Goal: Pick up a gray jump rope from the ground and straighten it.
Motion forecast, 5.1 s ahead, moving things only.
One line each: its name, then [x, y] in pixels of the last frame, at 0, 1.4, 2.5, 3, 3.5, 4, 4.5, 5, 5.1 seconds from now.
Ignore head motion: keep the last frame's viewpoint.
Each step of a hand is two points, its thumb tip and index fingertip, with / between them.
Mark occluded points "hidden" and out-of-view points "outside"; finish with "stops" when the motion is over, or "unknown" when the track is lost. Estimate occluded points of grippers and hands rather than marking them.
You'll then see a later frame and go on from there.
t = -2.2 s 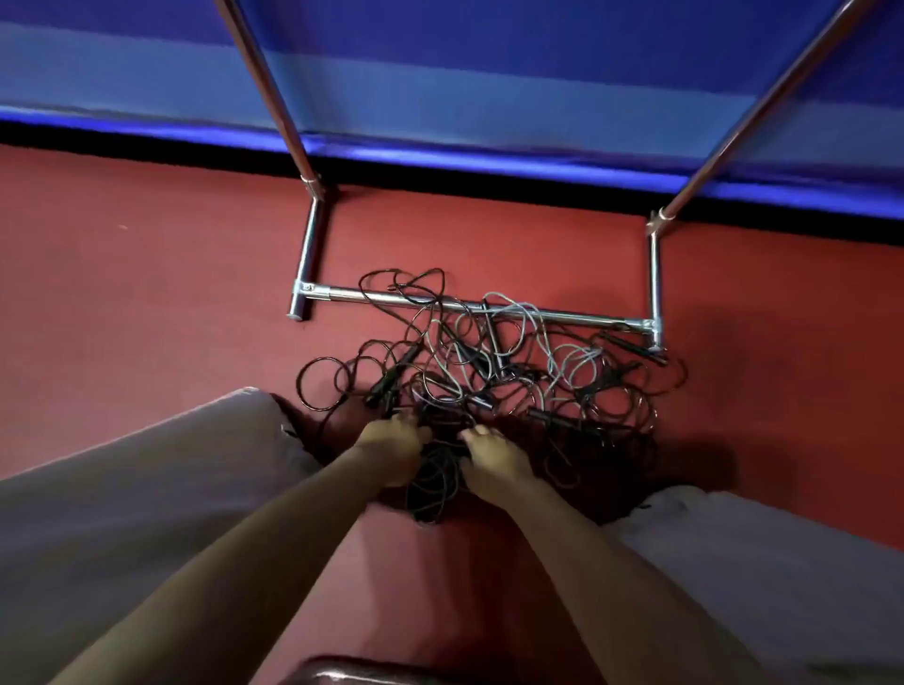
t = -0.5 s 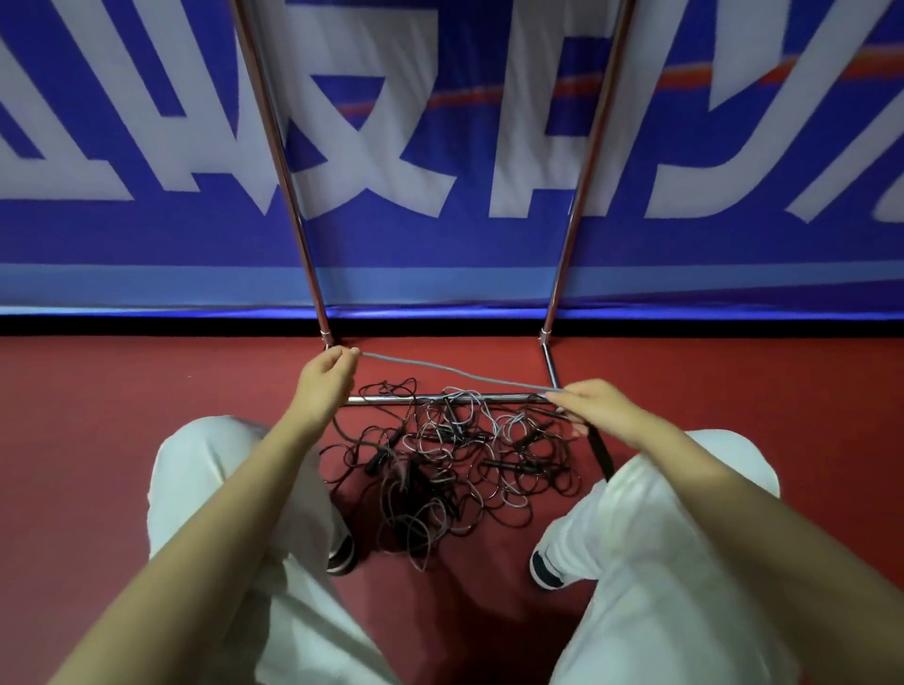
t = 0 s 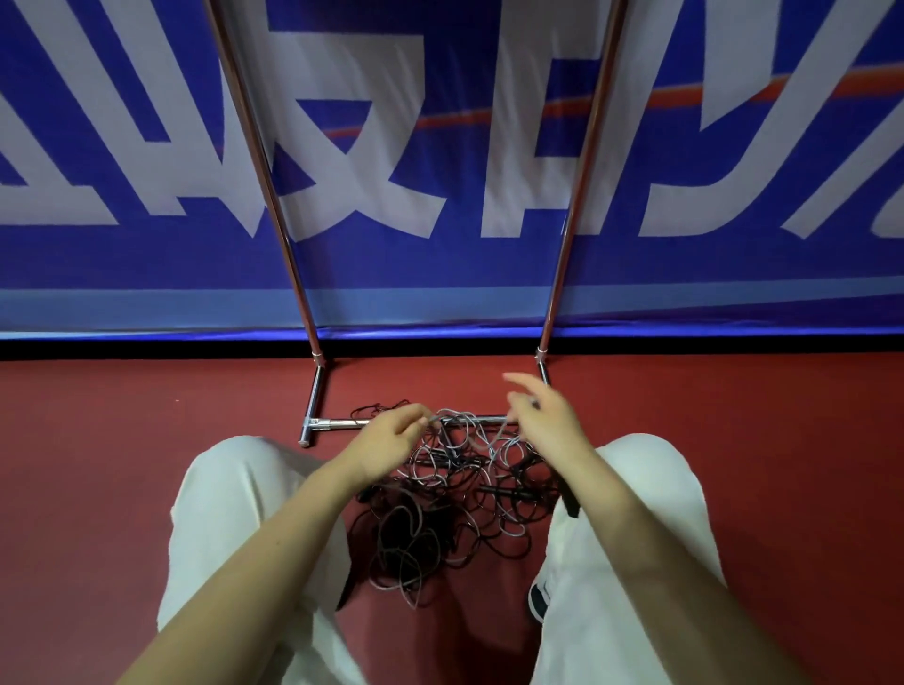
gray jump rope with black handles: [466, 431] [501, 485] [493, 482] [528, 453] [505, 393] [488, 474] [535, 406] [492, 481] [510, 455]
left hand: [423, 419]/[436, 431] [436, 425]/[436, 447] [433, 415]/[433, 432] [412, 422]/[393, 452] [389, 406]/[382, 425] [464, 430]/[425, 456] [377, 422]/[369, 446] [442, 408]/[439, 429] [441, 429]/[418, 452]
right hand: [515, 394]/[501, 372] [490, 399]/[472, 398] [502, 409]/[488, 401] [572, 366]/[580, 383] [563, 394]/[566, 374] [479, 411]/[499, 432] [591, 385]/[594, 409] [472, 409]/[477, 435] [514, 380]/[520, 393]

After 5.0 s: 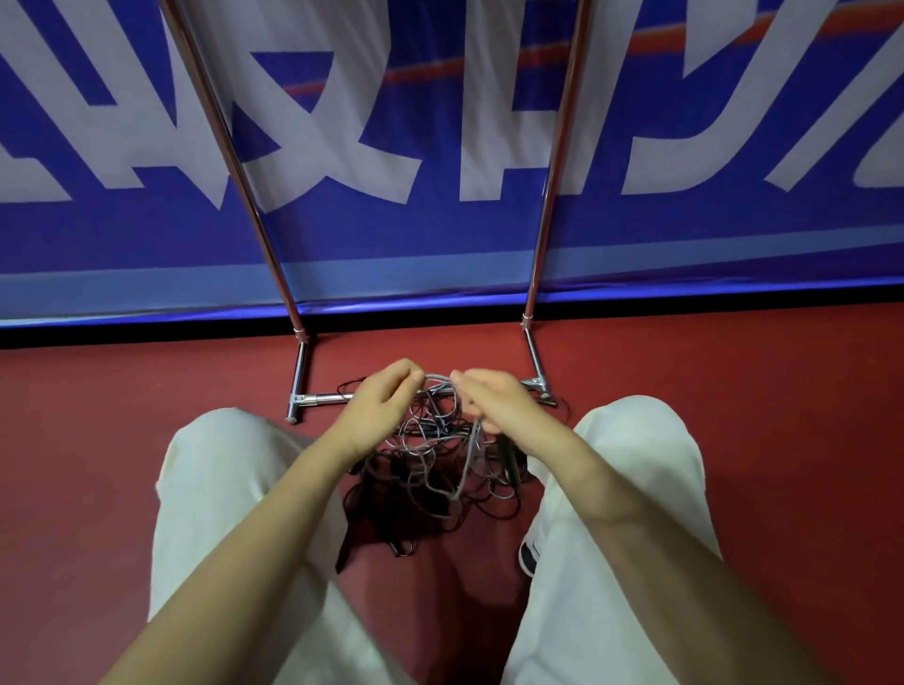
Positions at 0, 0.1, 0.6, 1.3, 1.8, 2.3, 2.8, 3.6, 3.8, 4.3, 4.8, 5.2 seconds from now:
gray jump rope with black handles: [473, 445] [491, 418] [517, 396] [519, 410] [512, 432] [518, 440] [545, 420] [560, 440] [543, 429] [480, 463] [496, 429] [512, 436]
left hand: [422, 375]/[419, 397] [422, 397]/[400, 420] [339, 363]/[340, 388] [414, 398]/[387, 425] [426, 289]/[420, 327] [462, 396]/[437, 424] [381, 410]/[372, 426] [363, 381]/[359, 405] [386, 379]/[381, 404] [419, 385]/[413, 407] [429, 441]/[404, 463] [405, 422]/[383, 448]
right hand: [452, 375]/[457, 400] [494, 344]/[500, 356] [557, 358]/[555, 372] [530, 334]/[554, 351] [501, 377]/[495, 366] [504, 358]/[532, 378] [584, 327]/[596, 357] [574, 360]/[575, 365] [559, 368]/[573, 345] [439, 413]/[432, 432] [540, 350]/[536, 367] [576, 357]/[567, 356]

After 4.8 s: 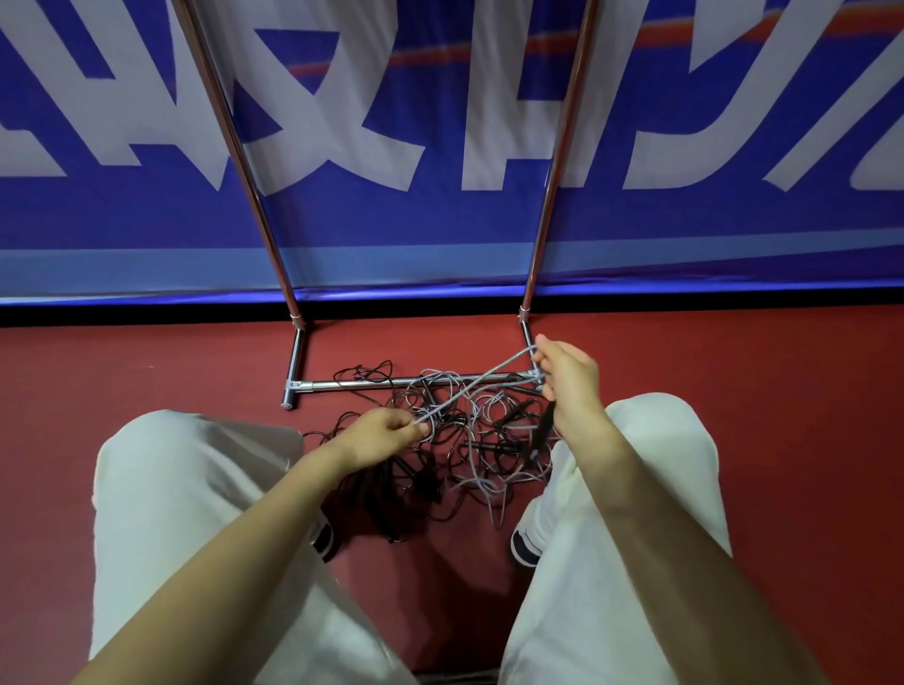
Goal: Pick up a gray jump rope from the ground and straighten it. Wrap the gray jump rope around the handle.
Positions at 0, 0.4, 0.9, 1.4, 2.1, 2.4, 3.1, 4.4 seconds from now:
gray jump rope with black handles: [494, 417] [510, 424] [471, 438] [442, 442] [436, 442] [434, 439] [365, 388] [369, 390]
left hand: [427, 427]/[402, 449] [404, 408]/[382, 433] [379, 384]/[392, 393] [439, 403]/[443, 421] [448, 400]/[470, 423] [463, 402]/[464, 425] [366, 351]/[362, 362] [370, 348]/[387, 366]
right hand: [540, 339]/[536, 356] [575, 348]/[566, 347] [526, 388]/[514, 373] [487, 378]/[474, 382] [481, 380]/[473, 385] [472, 375]/[451, 391] [458, 410]/[481, 441] [470, 437]/[468, 404]

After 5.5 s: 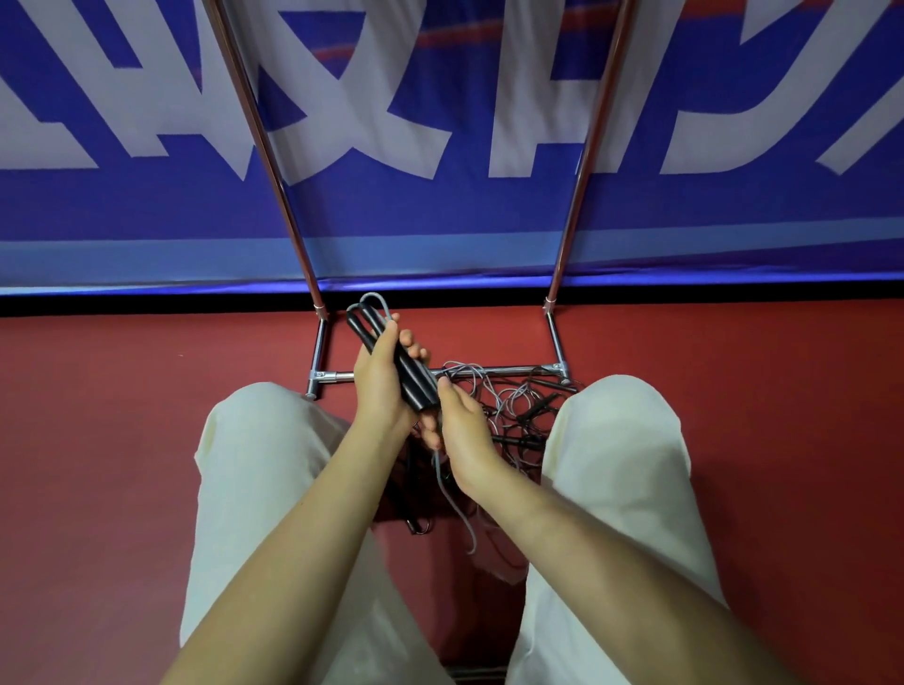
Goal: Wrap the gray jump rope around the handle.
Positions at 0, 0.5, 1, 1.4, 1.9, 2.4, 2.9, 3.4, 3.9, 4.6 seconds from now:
gray jump rope with black handles: [401, 367] [395, 361] [437, 368] [462, 373] [448, 460] [470, 445] [458, 443] [471, 430] [489, 442] [469, 447]
left hand: [397, 322]/[401, 320] [383, 314]/[393, 313] [427, 330]/[433, 331] [462, 347]/[482, 353] [447, 401]/[472, 454] [474, 411]/[504, 457] [468, 421]/[479, 430] [479, 416]/[490, 424] [480, 429]/[475, 445] [492, 414]/[509, 457]
right hand: [438, 381]/[417, 394] [441, 398]/[436, 423] [475, 403]/[457, 410] [506, 370]/[487, 377] [472, 414]/[467, 425] [515, 378]/[500, 414] [494, 423]/[498, 438] [499, 400]/[513, 430] [490, 398]/[503, 436] [488, 384]/[497, 406]

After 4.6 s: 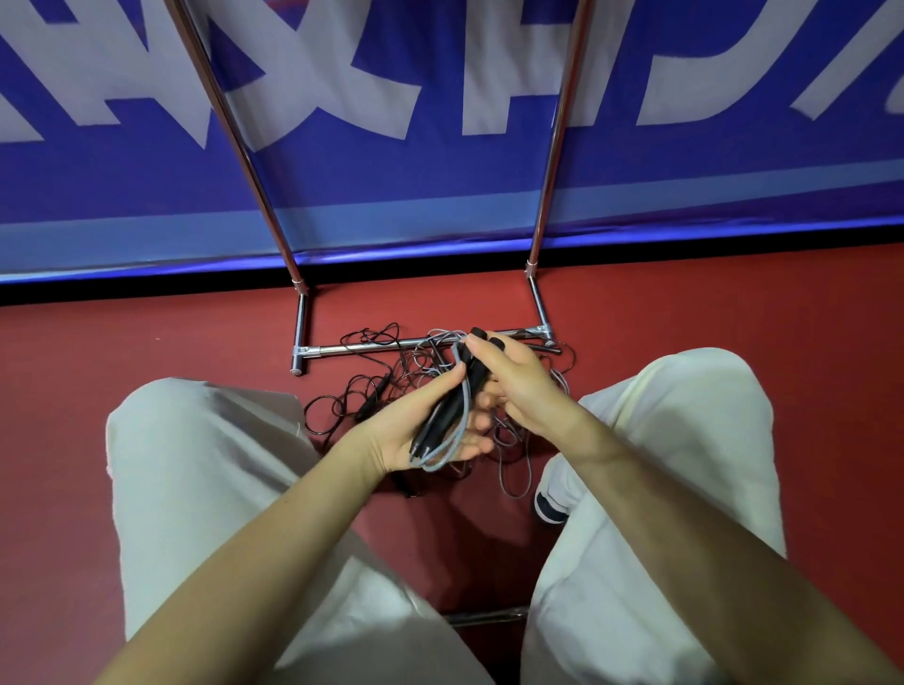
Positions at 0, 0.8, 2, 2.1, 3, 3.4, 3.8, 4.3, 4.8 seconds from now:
gray jump rope with black handles: [452, 401] [453, 397] [443, 375] [441, 371] [473, 389] [452, 397] [452, 376] [434, 356] [445, 361]
left hand: [472, 367]/[491, 407] [448, 363]/[472, 392] [452, 363]/[469, 364] [444, 356]/[461, 356] [467, 400]/[452, 388] [427, 357]/[460, 382] [454, 355]/[478, 395] [435, 342]/[462, 375] [431, 350]/[441, 398]
right hand: [468, 339]/[477, 360] [462, 357]/[463, 380] [473, 356]/[477, 374] [481, 351]/[476, 374] [457, 361]/[472, 398] [464, 352]/[458, 373] [470, 337]/[467, 363] [478, 354]/[478, 379] [475, 354]/[467, 378]

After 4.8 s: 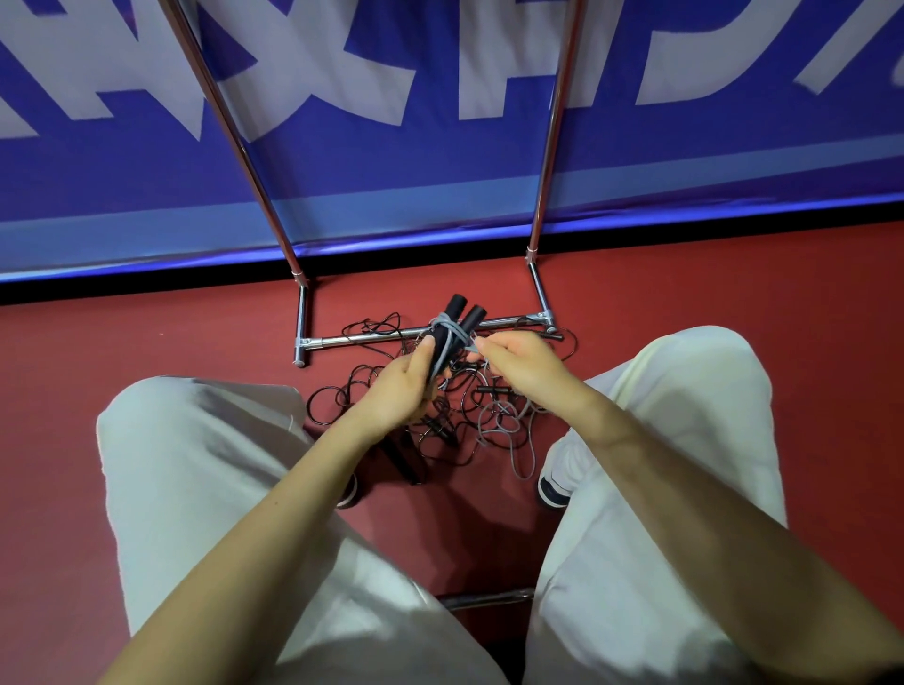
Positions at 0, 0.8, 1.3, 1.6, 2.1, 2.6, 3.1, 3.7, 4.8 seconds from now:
gray jump rope with black handles: [445, 346] [453, 368] [458, 362] [450, 363] [415, 340] [466, 358] [453, 367] [458, 361] [449, 357]
left hand: [431, 335]/[442, 383] [468, 362]/[489, 377] [450, 340]/[476, 373] [446, 336]/[472, 379] [407, 311]/[433, 348] [446, 357]/[457, 394] [446, 348]/[487, 403] [452, 340]/[476, 380] [435, 347]/[466, 363]
right hand: [475, 339]/[467, 363] [470, 321]/[461, 356] [463, 329]/[458, 353] [463, 331]/[459, 362] [466, 341]/[452, 346] [464, 336]/[499, 377] [464, 333]/[463, 357] [465, 341]/[474, 381] [464, 341]/[476, 377]

